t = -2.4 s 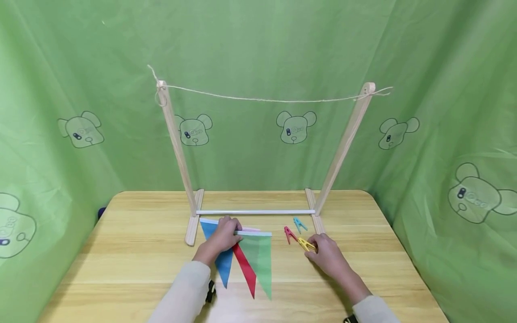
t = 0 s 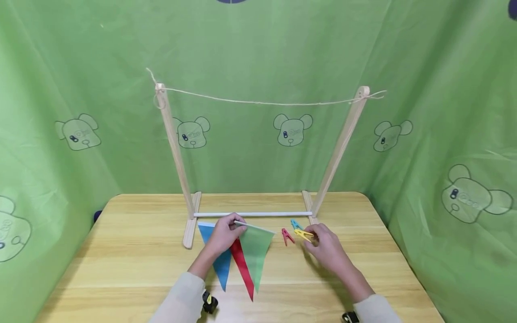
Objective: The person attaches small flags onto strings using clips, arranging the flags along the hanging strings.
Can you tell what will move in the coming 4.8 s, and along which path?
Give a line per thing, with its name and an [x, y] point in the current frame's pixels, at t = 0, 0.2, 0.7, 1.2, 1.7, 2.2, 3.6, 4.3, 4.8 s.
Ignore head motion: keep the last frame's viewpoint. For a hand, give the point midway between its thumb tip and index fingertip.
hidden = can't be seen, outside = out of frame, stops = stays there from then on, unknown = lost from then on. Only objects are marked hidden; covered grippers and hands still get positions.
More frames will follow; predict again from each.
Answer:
green triangular flag: [255, 248] [256, 245] [258, 238] [257, 231] [260, 222] [262, 213] [268, 193] [277, 183] [282, 175]
yellow clothespin: [305, 235] [304, 232] [306, 223] [306, 212] [307, 205] [309, 197] [317, 170] [325, 156] [328, 144]
left hand: [260, 225] [260, 223] [261, 217] [262, 212] [264, 204] [265, 196] [269, 175] [278, 165] [284, 158]
right hand: [317, 235] [317, 233] [320, 223] [319, 213] [321, 206] [324, 198] [332, 171] [342, 157] [345, 145]

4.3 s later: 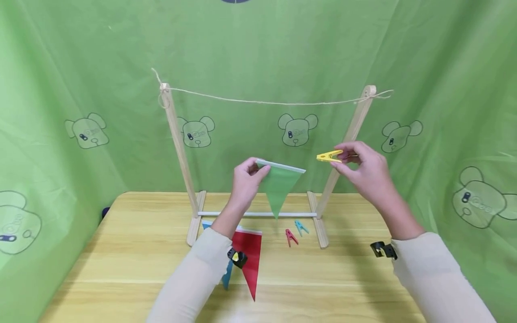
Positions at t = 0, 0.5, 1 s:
green triangular flag: [280, 183] [285, 175] [296, 167]
yellow clothespin: [330, 156] [333, 144] [342, 130]
left hand: [281, 165] [288, 158] [297, 148]
right hand: [346, 157] [350, 145] [358, 132]

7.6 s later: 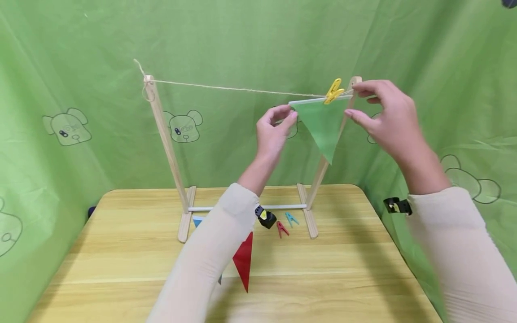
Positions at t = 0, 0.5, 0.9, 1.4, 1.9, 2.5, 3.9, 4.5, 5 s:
left hand: [306, 112] [293, 124] [284, 137] [267, 154] [257, 173] [253, 196] [242, 218] [241, 220] [239, 224]
right hand: [361, 101] [359, 125] [352, 145] [337, 166] [322, 185] [309, 203] [293, 229] stops

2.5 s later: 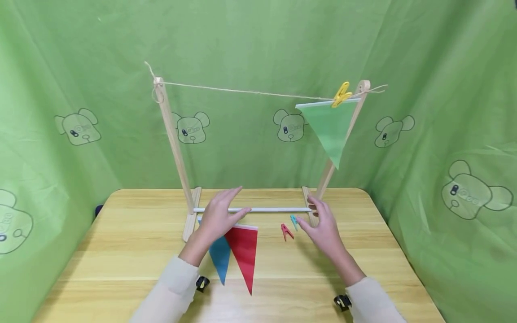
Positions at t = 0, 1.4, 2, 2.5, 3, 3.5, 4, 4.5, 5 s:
left hand: [259, 198] [247, 219] [246, 221] [244, 225] stops
right hand: [314, 206] [298, 231] stops

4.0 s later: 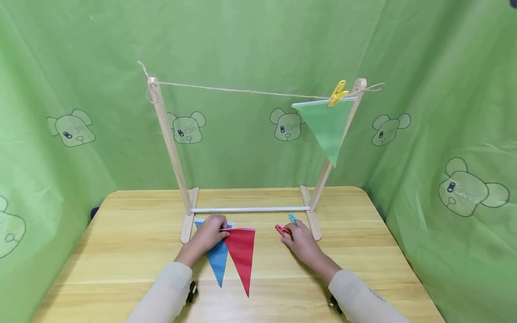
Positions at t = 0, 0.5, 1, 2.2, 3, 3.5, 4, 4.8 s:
red triangular flag: [241, 249] [241, 250] [242, 249] [241, 240] [239, 236] [240, 230] [240, 222] [241, 210]
red clothespin: [283, 231] [282, 230] [282, 231] [284, 228] [287, 220] [287, 215] [288, 206] [289, 194]
left hand: [241, 230] [243, 230] [244, 228] [246, 219] [244, 216] [245, 212] [245, 206] [245, 194]
right hand: [294, 233] [295, 233] [295, 234] [296, 231] [301, 221] [301, 217] [302, 207] [303, 195]

